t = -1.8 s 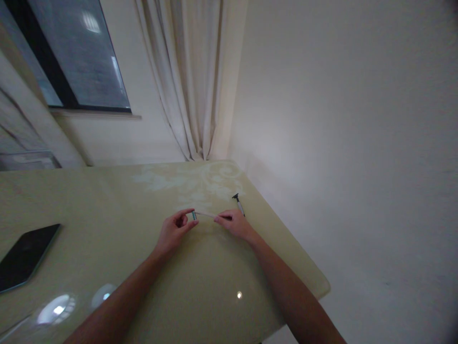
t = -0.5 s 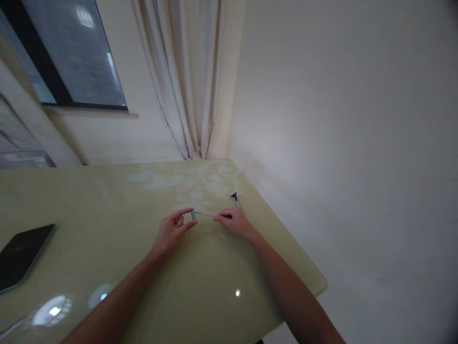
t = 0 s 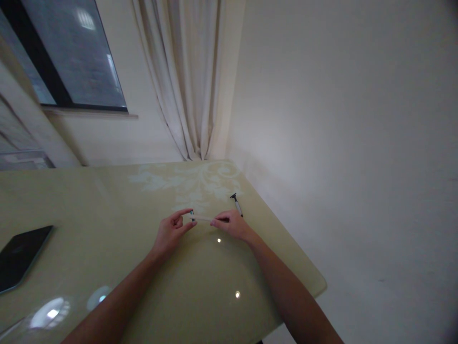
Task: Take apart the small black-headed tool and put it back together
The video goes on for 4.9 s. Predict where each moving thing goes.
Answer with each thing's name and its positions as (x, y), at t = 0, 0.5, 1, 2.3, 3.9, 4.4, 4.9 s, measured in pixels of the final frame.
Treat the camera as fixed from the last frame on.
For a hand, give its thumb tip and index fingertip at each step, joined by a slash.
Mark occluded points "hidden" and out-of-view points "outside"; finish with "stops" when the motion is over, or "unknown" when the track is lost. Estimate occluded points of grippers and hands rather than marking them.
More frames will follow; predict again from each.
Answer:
white toothbrush with dark bristles: (211, 220) (214, 213) (211, 216) (247, 192) (250, 205) stops
small black razor cartridge: (192, 216) (192, 216) (193, 217) (218, 209) (228, 204) stops
left hand: (196, 220)/(191, 209) (196, 220)/(192, 209) (196, 220)/(192, 210) (219, 213)/(217, 205) (217, 206)/(214, 210) (190, 215)/(183, 229) (185, 219)/(172, 230)
right hand: (212, 220)/(213, 225) (213, 217)/(215, 223) (212, 217)/(213, 222) (243, 193)/(240, 195) (210, 216)/(211, 216) (203, 230)/(214, 235) (207, 225)/(216, 234)

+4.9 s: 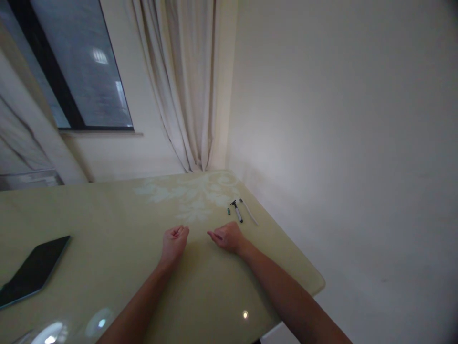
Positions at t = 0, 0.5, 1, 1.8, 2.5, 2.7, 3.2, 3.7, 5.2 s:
white toothbrush with dark bristles: (248, 211) (248, 211) (248, 211) (248, 211) (248, 211) (248, 211) (230, 211) (202, 215) (204, 206)
black and silver razor handle: (238, 211) (238, 211) (238, 211) (236, 208) (191, 215) stops
small black razor cartridge: (229, 211) (229, 211) (227, 212) (174, 220) stops
small black razor cartridge: (233, 202) (233, 202) (233, 202) (231, 201) (188, 207) stops
left hand: (188, 226)/(176, 238) (198, 228)/(190, 233) (227, 219)/(224, 209) (174, 224)/(171, 219) (179, 222)/(176, 218) (178, 223)/(176, 218) (178, 222)/(174, 215) (176, 222)/(172, 215) (194, 223)/(188, 230)
right hand: (209, 232)/(219, 241) (224, 210)/(230, 224) (245, 200)/(245, 209) (236, 211)/(239, 214) (191, 219)/(196, 218) (202, 213)/(209, 213) (239, 212)/(238, 212) (203, 214)/(206, 215) (219, 216)/(224, 223)

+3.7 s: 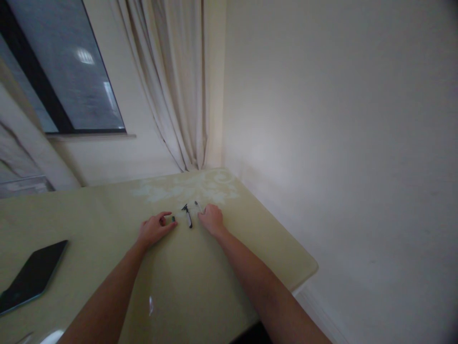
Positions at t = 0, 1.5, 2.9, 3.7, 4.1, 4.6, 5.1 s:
black and silver razor handle: (188, 217) (189, 216) (212, 222) (213, 221) (214, 221) (219, 218) (240, 200)
small black razor cartridge: (185, 206) (185, 207) (203, 211) (202, 214) (202, 213) (201, 208) (225, 204)
left hand: (176, 221)/(171, 215) (193, 221)/(187, 228) (209, 222)/(212, 207) (207, 224)/(209, 211) (208, 225)/(209, 213) (205, 218)/(204, 208) (227, 211)/(223, 204)
right hand: (201, 212)/(205, 213) (217, 212)/(223, 219) (209, 214)/(211, 228) (209, 217)/(213, 230) (209, 217)/(215, 230) (218, 204)/(218, 226) (244, 188)/(238, 204)

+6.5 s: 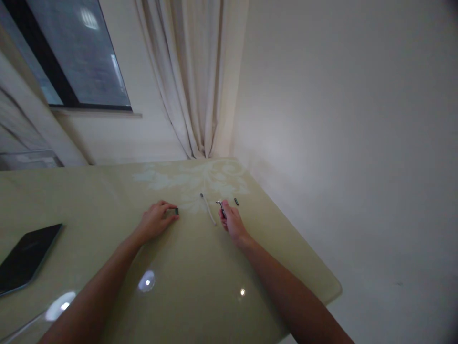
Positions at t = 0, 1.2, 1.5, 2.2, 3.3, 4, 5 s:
black and silver razor handle: (223, 212) (227, 218) (223, 221) (223, 218) (222, 221) (223, 220) (255, 195)
small black razor cartridge: (177, 211) (213, 217) (212, 219) (206, 210) (208, 213) (208, 212) (247, 185)
left hand: (177, 213)/(177, 208) (210, 209)/(206, 225) (215, 219)/(208, 229) (209, 217)/(212, 203) (210, 220)/(214, 205) (209, 220)/(212, 203) (197, 230)/(215, 221)
right hand: (223, 200)/(222, 217) (212, 222)/(215, 222) (213, 226)/(211, 221) (215, 217)/(207, 223) (212, 220)/(213, 229) (214, 218)/(210, 226) (252, 193)/(249, 193)

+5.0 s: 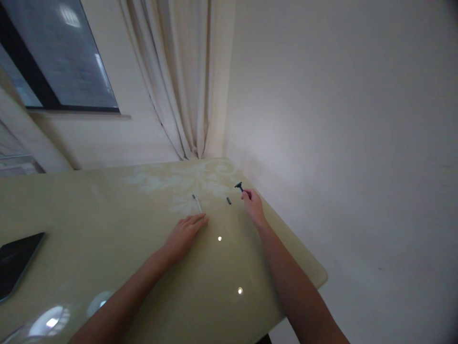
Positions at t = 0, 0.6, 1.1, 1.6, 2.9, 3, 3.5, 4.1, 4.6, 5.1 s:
white toothbrush with dark bristles: (200, 207) (195, 217) (197, 218) (238, 204) (216, 232) (216, 233) (215, 237) (219, 227) stops
black and silver razor handle: (246, 193) (239, 199) stops
small black razor cartridge: (238, 184) (231, 193) stops
small black razor cartridge: (229, 201) (229, 201) (229, 201) (229, 201) (196, 222) (198, 222) (197, 222) (197, 224) (196, 221) (202, 226)
left hand: (191, 231)/(208, 222) (204, 236)/(209, 236) (205, 235)/(211, 234) (220, 208)/(223, 208) (200, 228)/(197, 216) (200, 229)/(198, 216) (202, 229)/(196, 217) (200, 225)/(202, 221) (198, 225)/(196, 220) (205, 234)/(202, 218)
right hand: (244, 192)/(241, 192) (236, 199)/(236, 200) (213, 199)/(213, 211) (233, 188)/(232, 191) (200, 220)/(195, 226) (201, 220)/(195, 226) (201, 218)/(195, 225) (201, 220)/(204, 225) (202, 215)/(207, 224) (201, 214)/(201, 223)

